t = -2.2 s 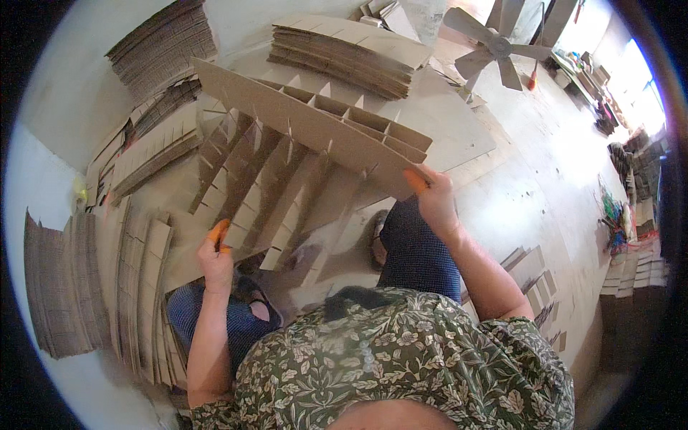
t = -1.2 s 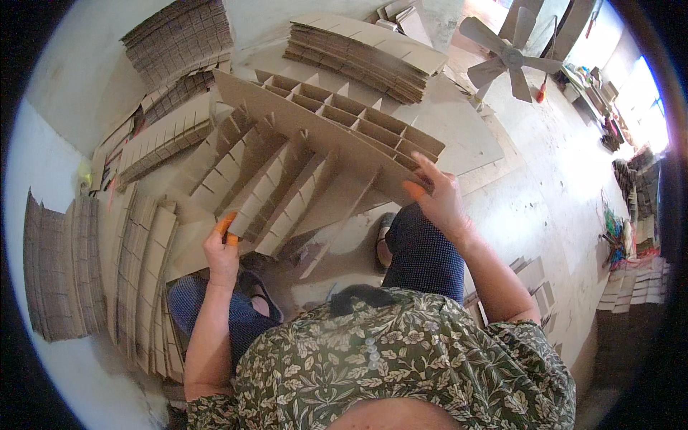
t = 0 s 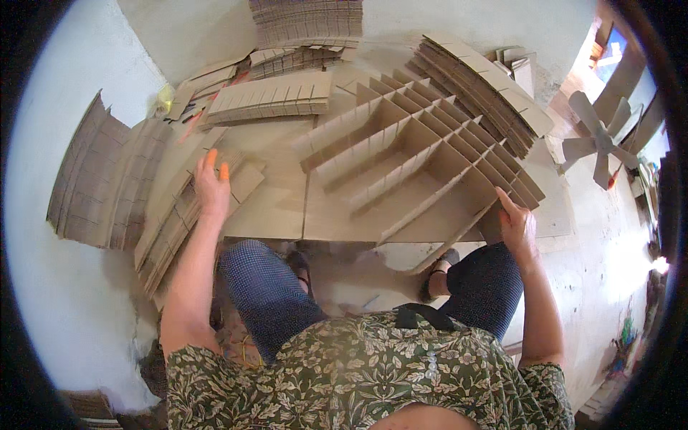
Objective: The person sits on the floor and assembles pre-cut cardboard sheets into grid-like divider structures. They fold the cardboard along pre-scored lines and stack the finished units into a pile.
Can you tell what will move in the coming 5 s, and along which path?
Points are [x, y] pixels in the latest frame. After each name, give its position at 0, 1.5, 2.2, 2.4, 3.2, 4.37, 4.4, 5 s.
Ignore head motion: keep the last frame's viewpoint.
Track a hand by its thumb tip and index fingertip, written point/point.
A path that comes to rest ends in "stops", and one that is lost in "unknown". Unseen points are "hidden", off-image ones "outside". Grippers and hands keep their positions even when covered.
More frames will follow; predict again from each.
cardboard divider grid: [419, 156] [470, 178] [470, 178] [470, 178] [434, 165] [444, 156] stops
slotted cardboard strip: [441, 140] hidden [463, 148] [463, 148] [463, 148] [463, 148] [463, 148] hidden
slotted cardboard strip: [183, 204] [498, 137] [455, 155] [444, 160] [431, 164] [465, 157] stops
slotted cardboard strip: hidden hidden hidden [196, 203] [196, 203] [227, 136] [256, 128] [485, 140]
left hand: [224, 165]/[213, 152] [332, 200]/[333, 184] [331, 202]/[338, 187] [332, 202]/[338, 187] [319, 199]/[322, 185] [217, 146]/[214, 135] [235, 150]/[232, 137] [342, 218]/[345, 201]
right hand: [505, 213]/[499, 187] [544, 216]/[541, 206] [508, 221]/[507, 213] [500, 225]/[501, 219] [491, 230]/[491, 228] [508, 225]/[516, 212] [504, 223]/[507, 210] [543, 222]/[543, 209]

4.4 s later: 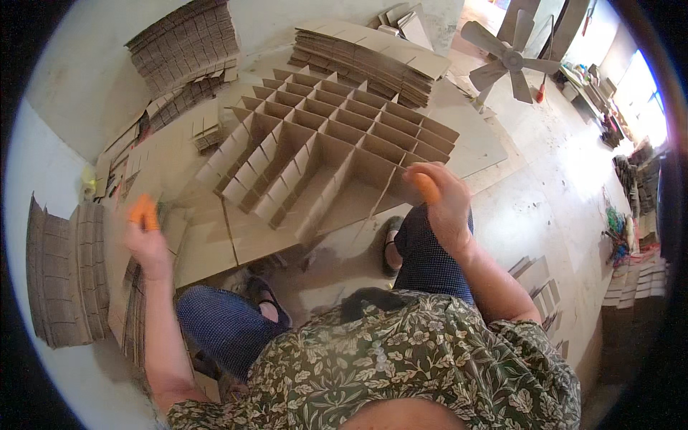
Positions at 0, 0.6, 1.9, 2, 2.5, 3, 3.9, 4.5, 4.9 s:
slotted cardboard strip: [156, 183] [353, 109] [321, 154] [321, 151] [320, 158] [318, 162] [333, 138] stops
slotted cardboard strip: hidden [132, 255] [132, 255] [132, 255] [132, 255] [132, 255] [130, 265] [272, 220] [334, 142]
left hand: [148, 210]/[142, 198] [258, 235]/[254, 219] [270, 232]/[271, 218] [270, 232]/[271, 218] [268, 233]/[269, 218] [256, 233]/[256, 220] [153, 213]/[151, 211] [309, 259]/[311, 240] [273, 245]/[272, 232]
right hand: [415, 180]/[414, 167] [458, 164]/[453, 150] [415, 194]/[415, 189] [413, 194]/[413, 190] [407, 190]/[409, 187] [403, 197]/[407, 199] [427, 187]/[430, 174] [377, 180]/[365, 180] [441, 184]/[437, 173]

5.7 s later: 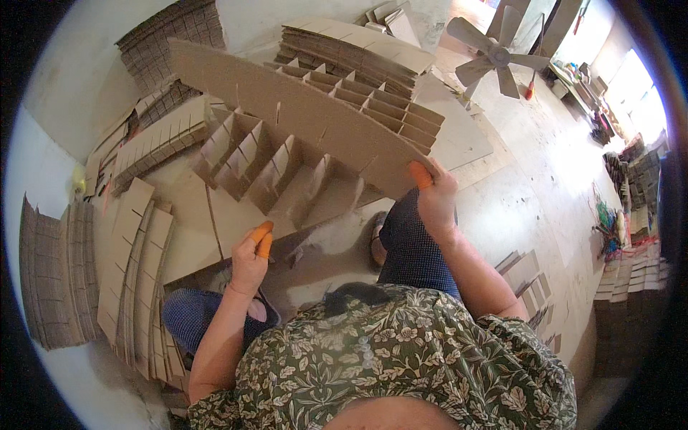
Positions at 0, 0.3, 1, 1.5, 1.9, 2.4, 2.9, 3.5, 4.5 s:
cardboard divider grid: [320, 134] [320, 134] [320, 134] [320, 134] [320, 134] [320, 134] [316, 138] [304, 134] [302, 134]
slotted cardboard strip: [306, 116] [317, 127] [301, 136] [296, 151] [303, 146] [302, 156] [290, 168] [293, 160] hidden
slotted cardboard strip: [122, 253] [122, 253] [122, 253] [122, 253] [122, 253] [122, 253] [122, 253] [118, 263] [270, 128]
left hand: [267, 236]/[268, 226] [269, 237]/[268, 226] [275, 236]/[275, 228] [275, 237]/[275, 228] [275, 238]/[276, 227] [319, 237]/[309, 238] [316, 244]/[313, 235] [153, 216]/[136, 208] [270, 230]/[264, 213]
right hand: [409, 167]/[407, 159] [419, 162]/[416, 155] [402, 176]/[403, 170] [396, 181]/[397, 177] [398, 187]/[396, 181] [393, 192]/[389, 188] [387, 203]/[388, 204] [397, 195]/[400, 179] [404, 167]/[392, 161]

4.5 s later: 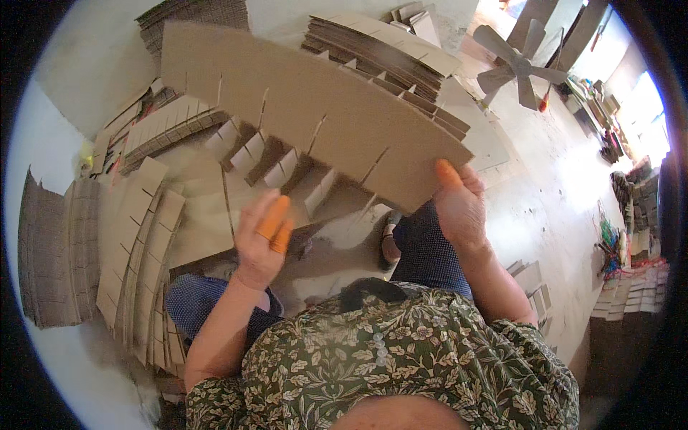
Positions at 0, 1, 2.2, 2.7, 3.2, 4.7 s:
slotted cardboard strip: [312, 116] [320, 143] [320, 165] [316, 166] [311, 159] hidden
slotted cardboard strip: [127, 231] [127, 231] [127, 231] [127, 231] [127, 243] [309, 161]
left hand: [291, 220]/[287, 203] [255, 202]/[255, 189] [237, 119]/[242, 103] [178, 185]/[164, 169] [174, 186]/[156, 177] [217, 115]/[213, 89]
right hand: [432, 168]/[420, 162] [434, 201]/[431, 194] [411, 212]/[411, 209] [413, 209]/[396, 185] [407, 202]/[397, 179] [418, 203]/[416, 195]

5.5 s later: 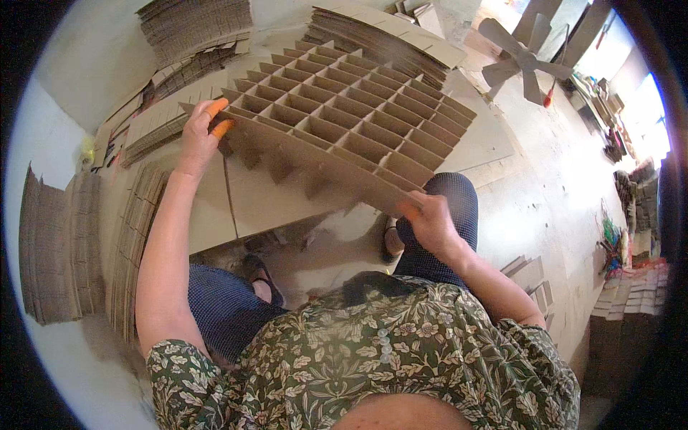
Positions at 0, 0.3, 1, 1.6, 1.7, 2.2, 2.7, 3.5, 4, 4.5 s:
cardboard divider grid: [346, 118] [346, 118] [342, 106] [346, 112] [346, 119] [341, 126] [458, 132] [566, 372] [497, 364] [533, 345]
slotted cardboard strip: [301, 159] [300, 160] [288, 150] [302, 168] [319, 177] hidden hidden hidden hidden hidden
left hand: [229, 122]/[225, 100] [219, 139]/[206, 118] [225, 140]/[221, 128] [219, 147]/[207, 143] [227, 152]/[209, 151] [304, 178]/[321, 168] [296, 199]/[309, 192] [287, 232]/[287, 230] [291, 245]/[292, 241] [309, 261]/[311, 252]
right hand: [401, 205]/[405, 205] [402, 204]/[408, 184] [319, 162]/[297, 135] [323, 155]/[320, 137] [378, 121]/[389, 98] [333, 184]/[368, 137] [477, 169]/[476, 148] [532, 395]/[542, 392] [473, 387]/[475, 389] [509, 256]/[511, 252]

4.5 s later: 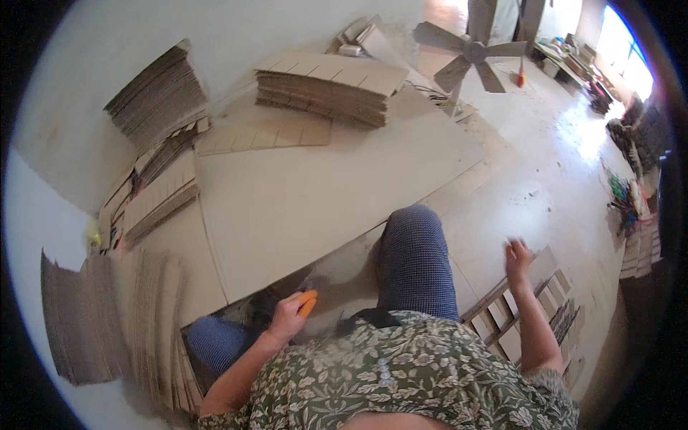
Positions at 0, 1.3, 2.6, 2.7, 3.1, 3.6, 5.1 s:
slotted cardboard strip: [263, 134] [263, 144] [287, 179] [290, 175] [293, 172] [309, 155] [306, 181]
cardboard strip with many slots: [159, 188] [159, 188] [159, 188] [159, 188] [159, 192] [173, 200] [298, 266]
cardboard strip with many slots: hidden hidden hidden hidden hidden [168, 220] [223, 219]
left hand: [313, 303]/[314, 294] [305, 150]/[305, 147] [327, 226]/[334, 213] [314, 229]/[317, 214] [186, 201]/[170, 181] [213, 197]/[205, 197] [329, 206]/[320, 211]
right hand: [507, 247]/[508, 243] [341, 197]/[340, 195] [353, 176]/[346, 183] [355, 182]/[350, 186] [351, 189]/[349, 191] [363, 182]/[358, 184] [357, 214]/[369, 184]

